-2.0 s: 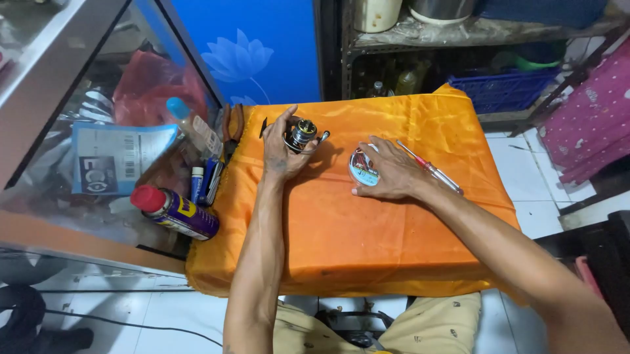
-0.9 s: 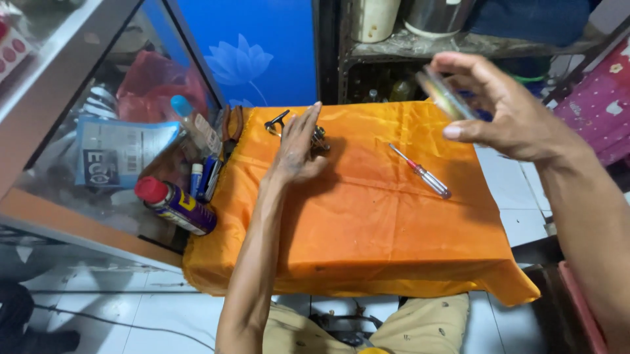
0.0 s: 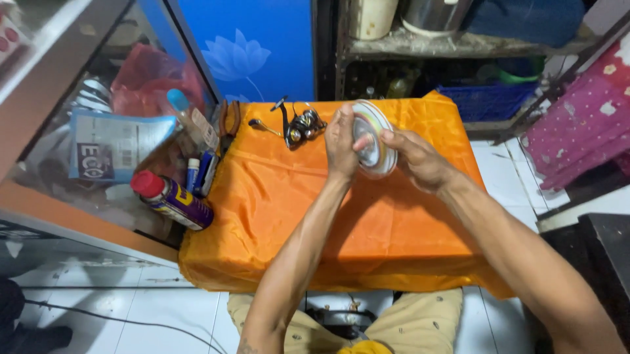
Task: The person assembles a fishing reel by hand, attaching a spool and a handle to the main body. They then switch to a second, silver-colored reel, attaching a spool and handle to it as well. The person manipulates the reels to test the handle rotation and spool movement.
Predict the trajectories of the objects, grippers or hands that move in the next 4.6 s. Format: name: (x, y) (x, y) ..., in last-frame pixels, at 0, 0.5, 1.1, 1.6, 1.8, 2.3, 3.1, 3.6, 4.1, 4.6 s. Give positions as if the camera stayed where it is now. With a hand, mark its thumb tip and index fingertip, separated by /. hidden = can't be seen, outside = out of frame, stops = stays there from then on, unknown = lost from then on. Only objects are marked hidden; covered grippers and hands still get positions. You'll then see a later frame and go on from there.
black and gold fishing reel: (302, 127) (302, 127) (302, 127) (302, 127) (302, 127) (302, 127) (302, 127) (302, 127) (305, 117) (315, 109)
round fishing line spool with colorful label: (371, 139) (380, 134) (378, 135) (400, 113) (401, 122) (400, 150) (426, 112) (427, 129) (420, 129) (420, 129)
left hand: (347, 105)/(361, 118) (335, 124)/(333, 141) (378, 154)/(383, 162) (394, 187)/(397, 193) (373, 164)/(376, 171) (378, 132)/(376, 145) (341, 131)/(336, 130) (256, 118)/(262, 122) (281, 134)/(293, 122) (299, 137)/(310, 139)
right hand: (380, 129)/(363, 141) (402, 114)/(375, 128) (375, 160)/(371, 139) (397, 118)/(388, 113) (429, 107)/(389, 113) (392, 188)/(404, 161) (407, 137)/(432, 133) (377, 138)/(390, 117) (284, 131)/(294, 125) (312, 134)/(311, 130)

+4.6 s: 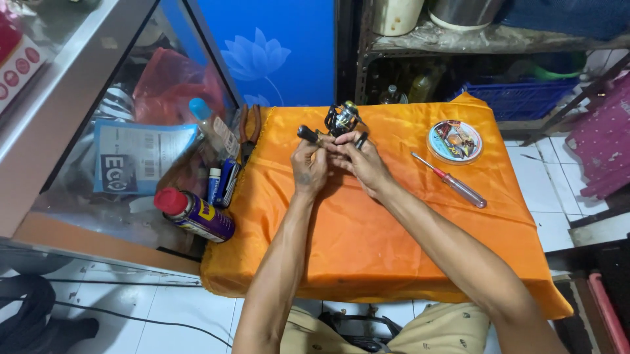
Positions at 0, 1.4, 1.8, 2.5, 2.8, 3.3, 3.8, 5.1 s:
black and gold fishing reel: (342, 120) (374, 132) (368, 136) (370, 139) (388, 130) (387, 132) (392, 133) (338, 145)
left hand: (322, 147)/(334, 150) (322, 134)/(321, 161) (317, 133)/(325, 157) (322, 124)/(324, 145) (330, 164)/(337, 174) (331, 169)/(336, 182) (334, 157)/(333, 176) (355, 163)/(341, 142)
right hand: (336, 144)/(336, 139) (390, 153)/(371, 183) (363, 169)/(363, 193) (363, 187)/(362, 203) (375, 171)/(367, 192) (374, 175)/(366, 193) (377, 183)/(366, 198) (355, 191)/(356, 170)

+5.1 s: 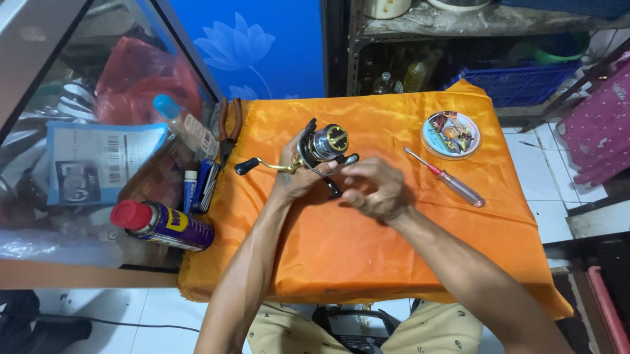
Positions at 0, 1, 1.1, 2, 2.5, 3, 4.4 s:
black and gold fishing reel: (321, 146) (320, 155) (320, 156) (325, 161) (318, 155) stops
left hand: (343, 163)/(327, 139) (335, 170)/(324, 150) (334, 173)/(323, 151) (338, 181)/(325, 151) (335, 170)/(321, 147) (332, 167)/(318, 146) (329, 169)/(315, 150)
right hand: (343, 194)/(343, 170) (352, 157)/(356, 141) (350, 160)/(357, 144) (343, 164)/(347, 155) (341, 165)/(343, 142) (333, 173)/(340, 139) (345, 165)/(348, 150)

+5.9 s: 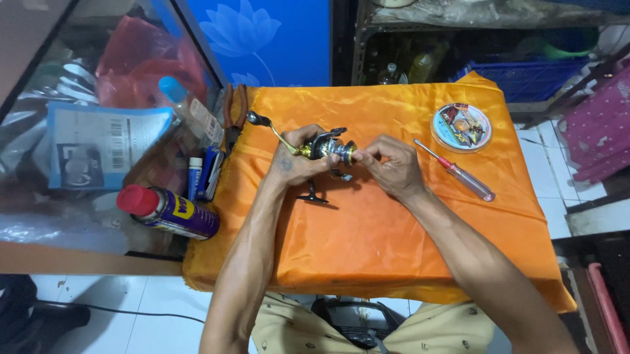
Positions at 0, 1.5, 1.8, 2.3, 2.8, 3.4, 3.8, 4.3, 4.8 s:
black and gold fishing reel: (326, 149) (385, 91) (356, 109) (383, 94) (358, 110) (358, 109) (330, 125) (329, 141) (337, 150)
left hand: (341, 159)/(331, 145) (327, 147)/(328, 140) (305, 113)/(302, 99) (325, 147)/(327, 141) (307, 118)/(308, 106) (303, 129)/(309, 130) (339, 136)/(328, 120) (348, 155)/(337, 123) (353, 169)/(342, 133)
right hand: (354, 151)/(360, 159) (383, 128)/(373, 131) (357, 156)/(346, 160) (379, 135)/(367, 137) (360, 152)/(349, 155) (361, 151)/(348, 156) (339, 179)/(327, 185) (366, 144)/(368, 127) (369, 135)/(366, 128)

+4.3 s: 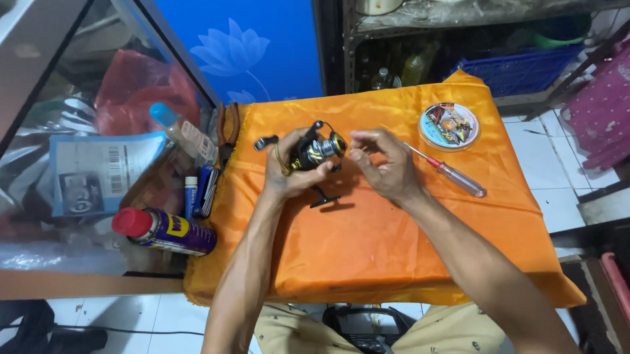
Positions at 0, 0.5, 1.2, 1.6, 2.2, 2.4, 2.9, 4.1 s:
black and gold fishing reel: (314, 151) (323, 159) (314, 160) (319, 163) (319, 162) (309, 157) (314, 156) (344, 115)
left hand: (334, 163)/(320, 133) (338, 177)/(325, 142) (329, 173)/(317, 142) (335, 176)/(322, 147) (333, 175)/(322, 147) (327, 170)/(316, 141) (330, 170)/(321, 142) (302, 151)/(297, 157)
right hand: (350, 151)/(350, 134) (354, 142)/(351, 135) (343, 160)/(341, 142) (353, 150)/(355, 166) (353, 149)/(355, 164) (343, 159)/(341, 142) (350, 149)/(350, 153) (359, 151)/(344, 157)

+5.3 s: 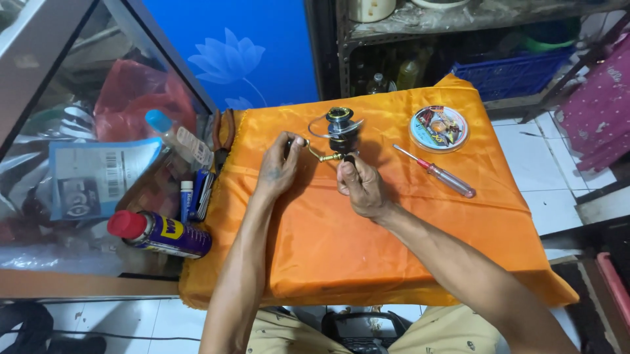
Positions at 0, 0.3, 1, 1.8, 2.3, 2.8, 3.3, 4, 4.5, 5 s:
black and gold fishing reel: (342, 132) (358, 122) (347, 128) (345, 128) (345, 127) (346, 126) (347, 125) (349, 124) (351, 122) (358, 117)
left hand: (301, 139)/(302, 142) (320, 163)/(315, 171) (305, 136)/(304, 131) (306, 138)/(306, 131) (306, 139)/(306, 132) (308, 141)/(308, 134) (309, 142)/(308, 135) (311, 143)/(310, 138) (313, 148)/(312, 143) (318, 157)/(317, 151)
right hand: (346, 162)/(338, 181) (361, 150)/(348, 168) (348, 156)/(342, 177) (348, 157)/(340, 178) (348, 156)/(340, 177) (351, 156)/(342, 175) (351, 155)/(342, 175) (354, 154)/(344, 173) (357, 152)/(346, 171) (364, 148)/(350, 167)

